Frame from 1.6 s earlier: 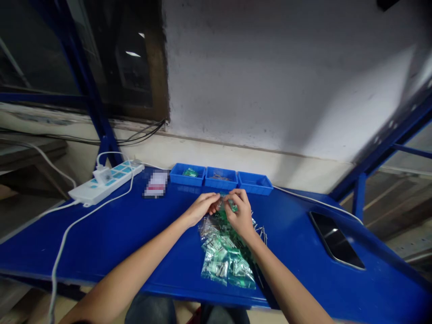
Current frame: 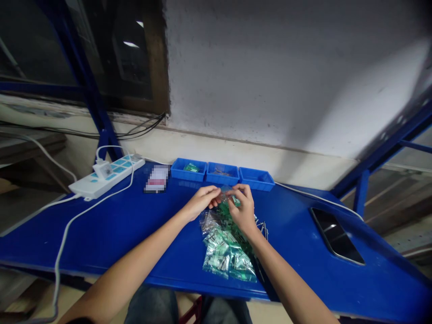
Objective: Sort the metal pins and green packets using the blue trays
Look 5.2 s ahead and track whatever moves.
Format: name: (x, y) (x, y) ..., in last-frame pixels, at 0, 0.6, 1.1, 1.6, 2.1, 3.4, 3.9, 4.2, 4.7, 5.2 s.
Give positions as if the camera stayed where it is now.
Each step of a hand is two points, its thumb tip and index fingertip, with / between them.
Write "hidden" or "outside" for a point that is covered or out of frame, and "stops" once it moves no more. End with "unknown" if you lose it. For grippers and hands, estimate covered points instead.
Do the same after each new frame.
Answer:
small clear plastic bag: (225, 194) (233, 186) (222, 172) stops
small clear plastic bag: hidden hidden hidden hidden (206, 192) (212, 198) (213, 201) (213, 200) (211, 196) (214, 201)
metal pin: hidden hidden hidden hidden (247, 197) (216, 198) (215, 200) (214, 199) hidden hidden
left hand: (220, 188)/(221, 196) (218, 200)/(224, 194) (211, 204)/(212, 199) (213, 200)/(212, 193) (203, 194)/(206, 191) (212, 200)/(213, 193) (211, 202)/(214, 195) (210, 203)/(214, 194) (206, 190)/(211, 199) (211, 203)/(216, 202)
right hand: (231, 197)/(225, 194) (240, 183)/(237, 183) (244, 175)/(247, 162) (257, 196)/(253, 195) (252, 195)/(246, 192) (219, 199)/(217, 202) (218, 200)/(216, 204) (220, 199)/(217, 204) (224, 198)/(219, 198) (218, 197)/(216, 202)

